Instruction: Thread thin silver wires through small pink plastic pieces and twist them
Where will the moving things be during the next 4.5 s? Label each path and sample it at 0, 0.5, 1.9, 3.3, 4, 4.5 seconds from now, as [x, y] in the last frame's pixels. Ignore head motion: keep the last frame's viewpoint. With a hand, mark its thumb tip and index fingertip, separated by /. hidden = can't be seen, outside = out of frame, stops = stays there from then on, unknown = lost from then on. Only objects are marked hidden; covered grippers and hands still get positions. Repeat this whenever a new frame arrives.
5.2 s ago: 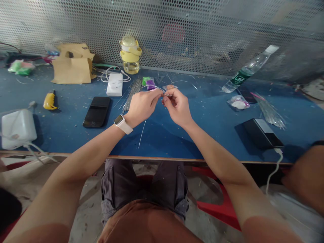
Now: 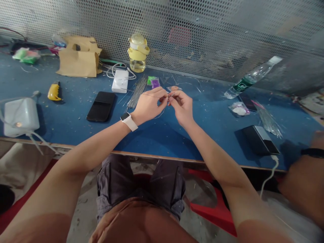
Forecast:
left hand: [164, 98]/[165, 102] [165, 99]/[166, 102] [166, 98]/[167, 103] [165, 97]/[156, 104] [166, 96]/[160, 102] [166, 95]/[162, 102]

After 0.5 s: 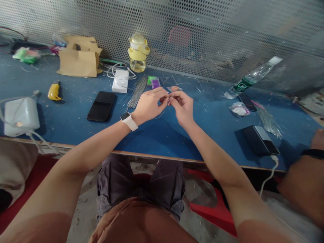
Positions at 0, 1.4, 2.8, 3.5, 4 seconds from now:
left hand: [165, 99]/[167, 102] [166, 98]/[168, 103] [165, 97]/[156, 104] [166, 96]/[160, 102] [166, 95]/[163, 102]

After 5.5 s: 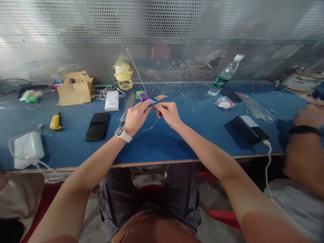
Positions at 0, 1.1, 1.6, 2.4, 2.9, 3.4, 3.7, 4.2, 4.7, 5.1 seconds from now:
left hand: [148, 108]/[152, 102] [150, 107]/[153, 108] [151, 107]/[150, 111] [149, 114]/[151, 113] [154, 111]/[153, 108] [154, 108]/[152, 111] [153, 105]/[147, 113] [149, 110]/[152, 110] [158, 114]/[156, 117] [150, 102]/[150, 112]
right hand: [152, 104]/[153, 112] [153, 107]/[152, 113] [153, 107]/[152, 112] [154, 106]/[152, 110] [154, 106]/[152, 109] [154, 106]/[152, 109] [152, 108]/[150, 112] [154, 103]/[154, 109] [162, 96]/[160, 103] [161, 99]/[160, 106]

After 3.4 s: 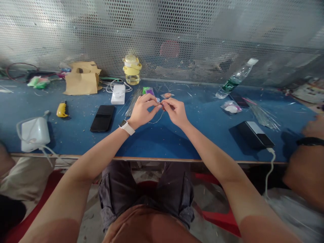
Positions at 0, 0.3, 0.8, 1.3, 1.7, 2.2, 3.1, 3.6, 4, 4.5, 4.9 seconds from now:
thin silver wire: [163, 110] [162, 111] [163, 111] [168, 108] [163, 102] [164, 106] [163, 108] [163, 108] [163, 108] [163, 109] [165, 109]
left hand: [161, 105]/[158, 108] [161, 102]/[154, 110] [156, 106]/[158, 107] [164, 111]/[162, 114] [159, 99]/[157, 108] [161, 104]/[167, 94] [160, 103]/[162, 99] [159, 103]/[161, 102] [159, 104]/[163, 104] [165, 105]/[161, 111] [166, 109]/[164, 110]
right hand: [162, 102]/[159, 106] [160, 104]/[157, 108] [163, 100]/[161, 106] [171, 93]/[167, 101] [170, 96]/[167, 103] [171, 95]/[169, 107] [165, 102]/[165, 110] [165, 100]/[165, 109] [165, 101]/[164, 110] [165, 101]/[165, 110] [168, 100]/[167, 108]

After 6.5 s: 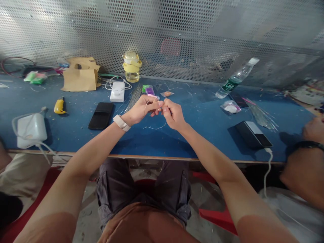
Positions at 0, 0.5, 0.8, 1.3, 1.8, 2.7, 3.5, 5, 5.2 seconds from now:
left hand: [167, 104]/[157, 113] [165, 97]/[157, 110] [161, 100]/[160, 100] [161, 103]/[165, 98] [162, 101]/[162, 105] [164, 112]/[162, 103] [162, 97]/[157, 94] [163, 101]/[164, 105] [165, 102]/[165, 105]
right hand: [164, 106]/[163, 114] [163, 105]/[163, 112] [169, 97]/[167, 106] [167, 98]/[167, 108] [168, 98]/[166, 108] [166, 98]/[165, 107] [166, 99]/[166, 108] [169, 97]/[167, 107] [169, 97]/[168, 107]

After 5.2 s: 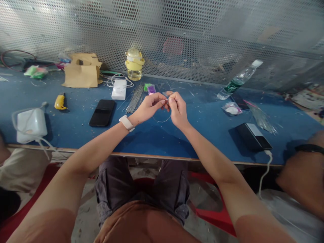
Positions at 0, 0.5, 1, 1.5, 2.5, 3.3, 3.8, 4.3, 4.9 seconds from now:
left hand: [168, 101]/[167, 104] [168, 111]/[166, 100] [169, 100]/[164, 105] [166, 92]/[161, 105] [161, 86]/[164, 101] [160, 98]/[168, 92] [159, 101]/[165, 100] [160, 107]/[163, 110] [163, 106]/[165, 108]

